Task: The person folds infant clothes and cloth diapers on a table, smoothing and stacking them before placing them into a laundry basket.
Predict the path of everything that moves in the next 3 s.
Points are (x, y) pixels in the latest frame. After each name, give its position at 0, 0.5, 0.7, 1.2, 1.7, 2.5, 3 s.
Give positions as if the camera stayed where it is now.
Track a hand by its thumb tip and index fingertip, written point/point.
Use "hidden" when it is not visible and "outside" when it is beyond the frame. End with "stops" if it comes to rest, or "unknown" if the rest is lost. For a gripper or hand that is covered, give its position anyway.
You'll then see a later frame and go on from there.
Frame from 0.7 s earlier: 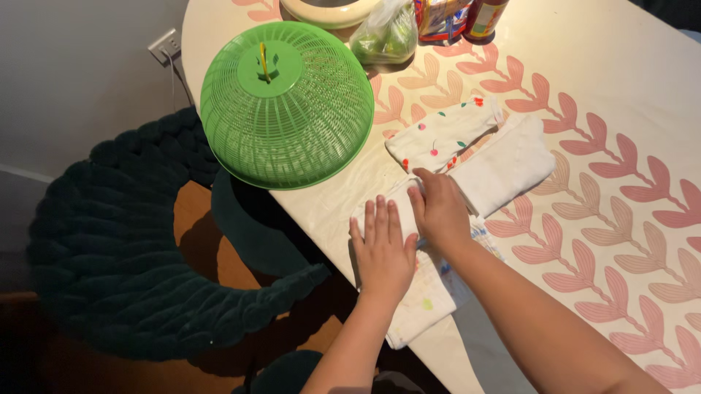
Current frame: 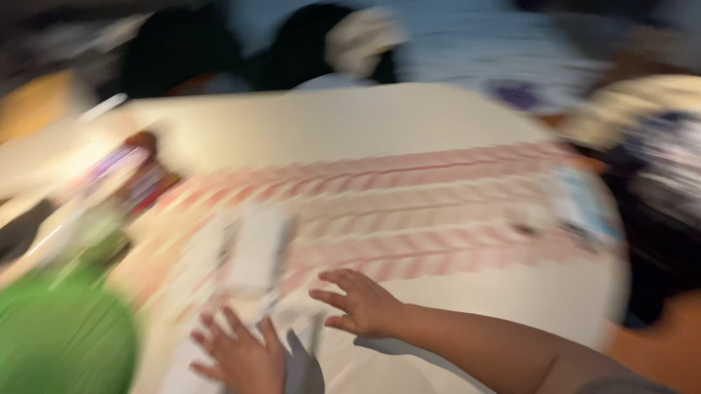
plain white cloth diaper: hidden outside outside outside (661, 248) (401, 288) (415, 312)
left hand: (267, 319)/(224, 308) (586, 300)/(578, 256) outside outside (555, 255)/(554, 241) (348, 322)/(357, 321) (342, 342)/(345, 328)
right hand: (332, 323)/(317, 292) (630, 305)/(636, 286) outside outside outside (471, 302)/(473, 272) (476, 215)/(475, 226)

